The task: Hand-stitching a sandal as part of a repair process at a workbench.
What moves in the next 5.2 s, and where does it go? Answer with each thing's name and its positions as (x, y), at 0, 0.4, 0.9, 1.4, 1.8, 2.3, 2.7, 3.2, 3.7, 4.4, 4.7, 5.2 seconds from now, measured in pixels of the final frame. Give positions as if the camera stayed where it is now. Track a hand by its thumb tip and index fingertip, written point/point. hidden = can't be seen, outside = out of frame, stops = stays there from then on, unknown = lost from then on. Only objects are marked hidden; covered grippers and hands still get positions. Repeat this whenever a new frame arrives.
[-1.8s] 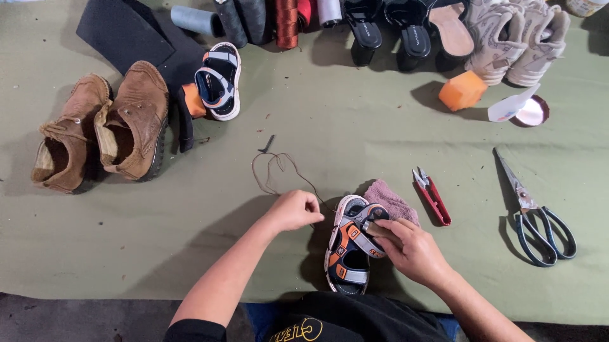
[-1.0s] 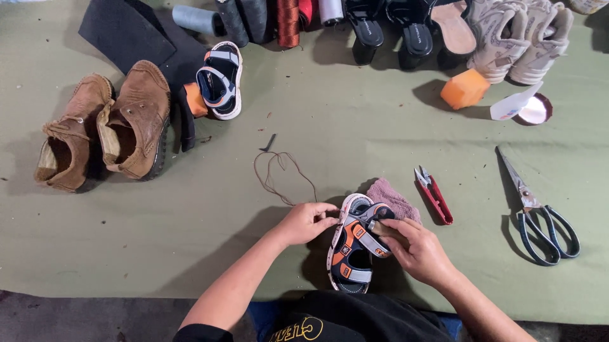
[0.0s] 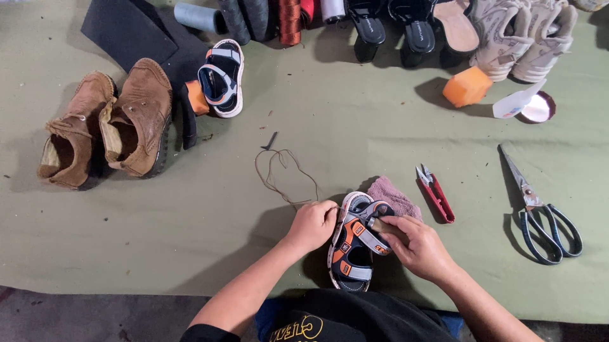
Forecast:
wooden-handled awl: (381, 226) (382, 226) (382, 225) (381, 225) (380, 226) (380, 228) (380, 227) (384, 235) (379, 243) (387, 258) (393, 262) (398, 260)
left hand: (332, 209)/(337, 214) (330, 219)/(328, 224) (325, 215)/(327, 221) (309, 214)/(318, 214) (292, 205)/(299, 190) (358, 194)/(370, 192) (333, 213)/(346, 201) (357, 189)/(367, 199) (361, 200)/(371, 213) (358, 212)/(369, 218) stops
right hand: (385, 235)/(384, 219) (385, 236)/(384, 219) (387, 235)/(385, 218) (386, 235)/(385, 218) (386, 236)/(385, 219) (384, 237)/(383, 221) (385, 238)/(385, 222) (394, 246)/(389, 231) (389, 249)/(380, 246) (395, 268)/(394, 280) (400, 273)/(389, 276) (405, 272)/(405, 254)

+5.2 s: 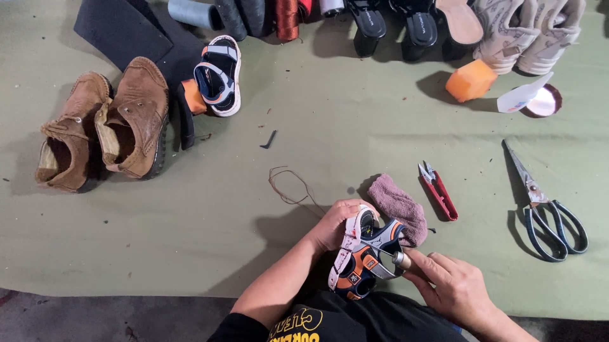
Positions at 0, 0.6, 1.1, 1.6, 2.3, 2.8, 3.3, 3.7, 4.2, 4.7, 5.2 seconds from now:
orange and gray child's sandal: (362, 253) (354, 243) (359, 238) (357, 240) (357, 240) (357, 240) (357, 240) (361, 243) (352, 248) (353, 243) (370, 245)
wooden-handled awl: (402, 260) (425, 261) (402, 240) (404, 228) (410, 229) (431, 207) (441, 208) stops
brown stitching thread: (291, 186) (291, 186) (293, 195) (291, 192) (290, 195) (292, 192) (286, 197) (287, 197) (290, 192) (284, 190) (323, 201)
large black-handled scissors: (539, 198) (539, 198) (539, 198) (539, 198) (539, 198) (539, 198) (535, 194) (529, 207) stops
left hand: (362, 210)/(376, 215) (351, 198)/(368, 207) (354, 220)/(359, 206) (350, 208)/(355, 208) (350, 215)/(345, 220) (346, 210)/(350, 209) (345, 210)/(351, 209) (358, 220)/(367, 215) (340, 228)/(337, 228) (331, 207)/(336, 214) (362, 243)/(369, 217)
right hand: (408, 271)/(408, 253) (435, 273)/(416, 265) (409, 256)/(409, 234) (414, 244)/(418, 225) (416, 240)/(420, 226) (439, 216)/(447, 204) (520, 188)/(532, 176) (471, 196)/(476, 181) (353, 224)/(357, 226) (359, 205)/(359, 211) (363, 196)/(364, 201)

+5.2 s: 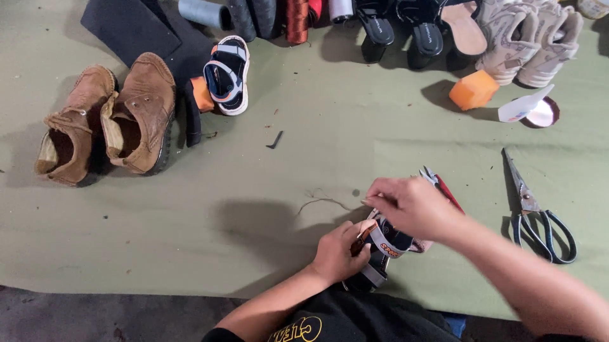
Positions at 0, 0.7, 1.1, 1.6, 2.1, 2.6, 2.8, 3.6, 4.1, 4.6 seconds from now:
brown stitching thread: (333, 203) (458, 181) (379, 191) (353, 203) (348, 208) (360, 198) (361, 197) (376, 161) (386, 168) (359, 188)
left hand: (365, 247)/(373, 221) (357, 243)/(353, 217) (353, 203)/(347, 204) (325, 192)/(322, 190) (326, 212)/(322, 213) (350, 178)/(351, 185) (352, 160)/(354, 167) (373, 113)/(367, 120) (422, 64)/(423, 71) (329, 195)/(334, 189)
right hand: (371, 200)/(371, 205) (502, 89)/(499, 79) (413, 213)/(409, 198) (412, 212)/(403, 213) unknown

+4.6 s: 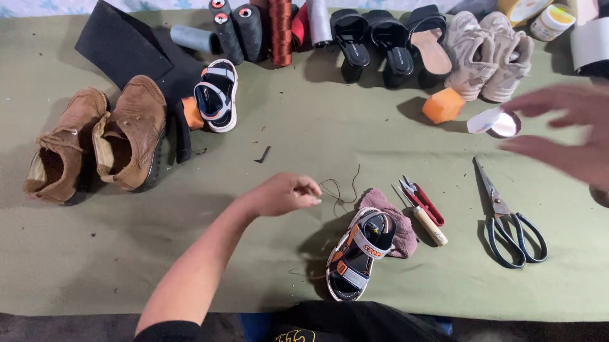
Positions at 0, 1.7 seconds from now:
large black-handled scissors: (501, 209) (466, 196)
left hand: (315, 201)/(319, 197) (358, 277)/(370, 267)

